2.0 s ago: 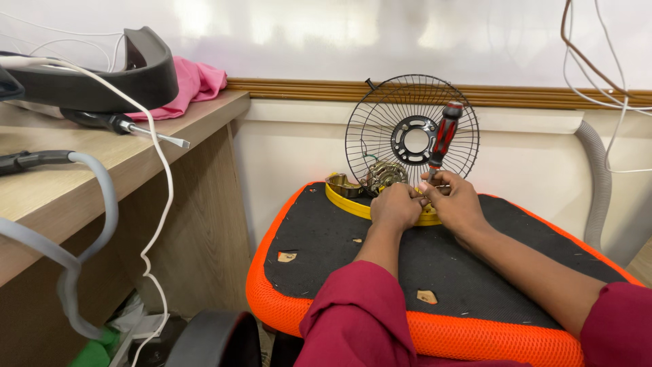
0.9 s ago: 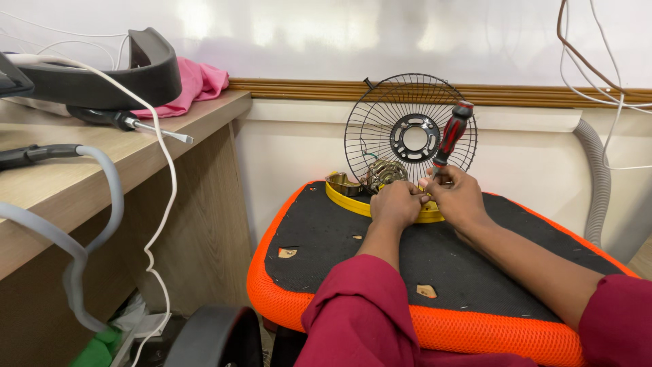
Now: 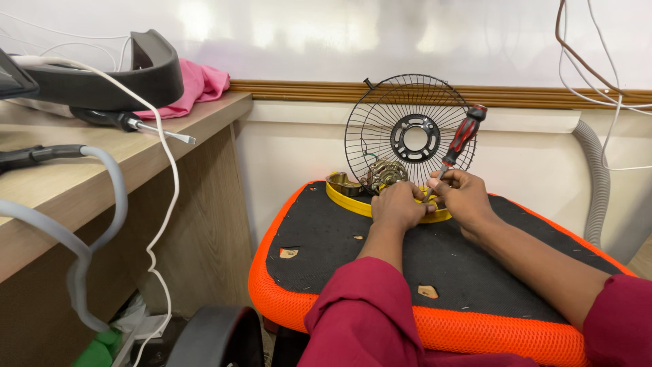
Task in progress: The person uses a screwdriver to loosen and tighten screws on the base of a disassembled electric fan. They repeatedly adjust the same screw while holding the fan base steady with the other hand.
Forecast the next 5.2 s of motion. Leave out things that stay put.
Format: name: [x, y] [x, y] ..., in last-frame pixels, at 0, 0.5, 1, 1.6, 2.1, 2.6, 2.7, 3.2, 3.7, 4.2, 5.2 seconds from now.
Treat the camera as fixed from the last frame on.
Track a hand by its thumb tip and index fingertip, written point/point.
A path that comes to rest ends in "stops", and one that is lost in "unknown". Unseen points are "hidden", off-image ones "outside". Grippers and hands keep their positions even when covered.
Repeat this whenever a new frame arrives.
red and black screwdriver: [452, 155] [480, 154] [492, 158] [478, 160] [463, 189] [476, 193] [480, 193] [474, 195] [473, 195] [477, 175] [479, 156]
small yellow plastic fan housing piece: [427, 198] [427, 198] [427, 198] [427, 198] [427, 198] [426, 195] [428, 195] [432, 197] [448, 195] [424, 166] [412, 177]
left hand: [437, 209]/[423, 201] [435, 210]/[417, 198] [424, 202]/[415, 188] [421, 183]/[422, 186] [407, 185]/[402, 189] [423, 203]/[397, 199] [424, 203]/[398, 192] [432, 203]/[410, 196] [452, 208]/[438, 184] [422, 165]/[408, 160] [414, 168]/[405, 166]
right hand: [431, 181]/[430, 177] [449, 170]/[446, 168] [459, 169]/[456, 169] [449, 171]/[448, 171] [478, 181]/[486, 185] [498, 191]/[492, 190] [500, 193]/[495, 192] [493, 194]/[487, 193] [483, 193]/[477, 194] [497, 172]/[488, 176] [497, 144]/[541, 128]

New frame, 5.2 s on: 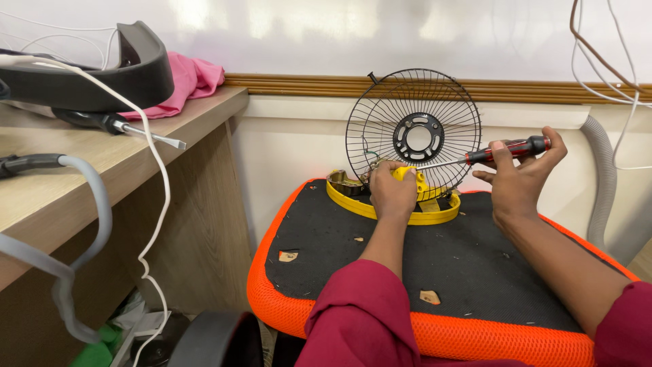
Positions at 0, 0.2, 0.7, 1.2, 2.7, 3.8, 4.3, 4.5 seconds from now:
red and black screwdriver: [479, 157] [481, 156] [468, 167] [466, 177] [520, 184] outside [535, 155] [492, 161]
small yellow plastic fan housing piece: [410, 179] [411, 181] [403, 184] [398, 181] [422, 187] [426, 188] [426, 182] [421, 180]
left hand: [412, 170]/[403, 168] [415, 177]/[407, 172] [411, 183]/[401, 174] [404, 181]/[393, 173] [424, 191]/[416, 178] [428, 189]/[421, 177] [430, 177]/[418, 171] [425, 174]/[411, 170]
right hand: [497, 145]/[543, 128] [510, 135]/[542, 124] [511, 139]/[517, 142] [512, 159]/[505, 172] [540, 177]/[534, 173] outside [527, 140]/[521, 150] [497, 143]/[481, 149]

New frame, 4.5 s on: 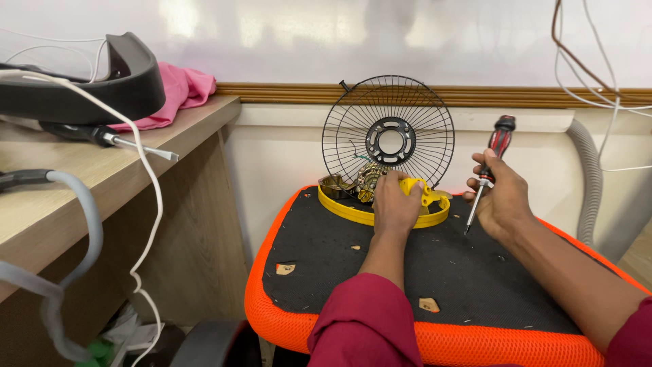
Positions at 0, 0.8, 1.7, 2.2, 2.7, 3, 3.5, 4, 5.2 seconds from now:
red and black screwdriver: [488, 169] [476, 174] [467, 158] [448, 161] [451, 165] [443, 168] [447, 180] [432, 180] [435, 189]
small yellow plastic fan housing piece: [417, 190] [395, 183] [381, 177] [373, 179] [374, 183] [370, 183] [378, 184] [369, 182] [380, 182]
left hand: [420, 183]/[406, 179] [402, 176]/[381, 169] [385, 159]/[375, 162] [385, 163]/[375, 165] [383, 157]/[373, 156] [379, 163]/[376, 168] [394, 176]/[387, 178] [384, 171]/[375, 174] [394, 174]/[384, 177]
right hand: [493, 151]/[476, 157] [496, 143]/[482, 152] [483, 152]/[528, 138] [468, 150]/[499, 143] [477, 150]/[501, 149] [464, 156]/[486, 155] [492, 157]/[488, 170] [464, 170]/[461, 177] [463, 180]/[456, 187]

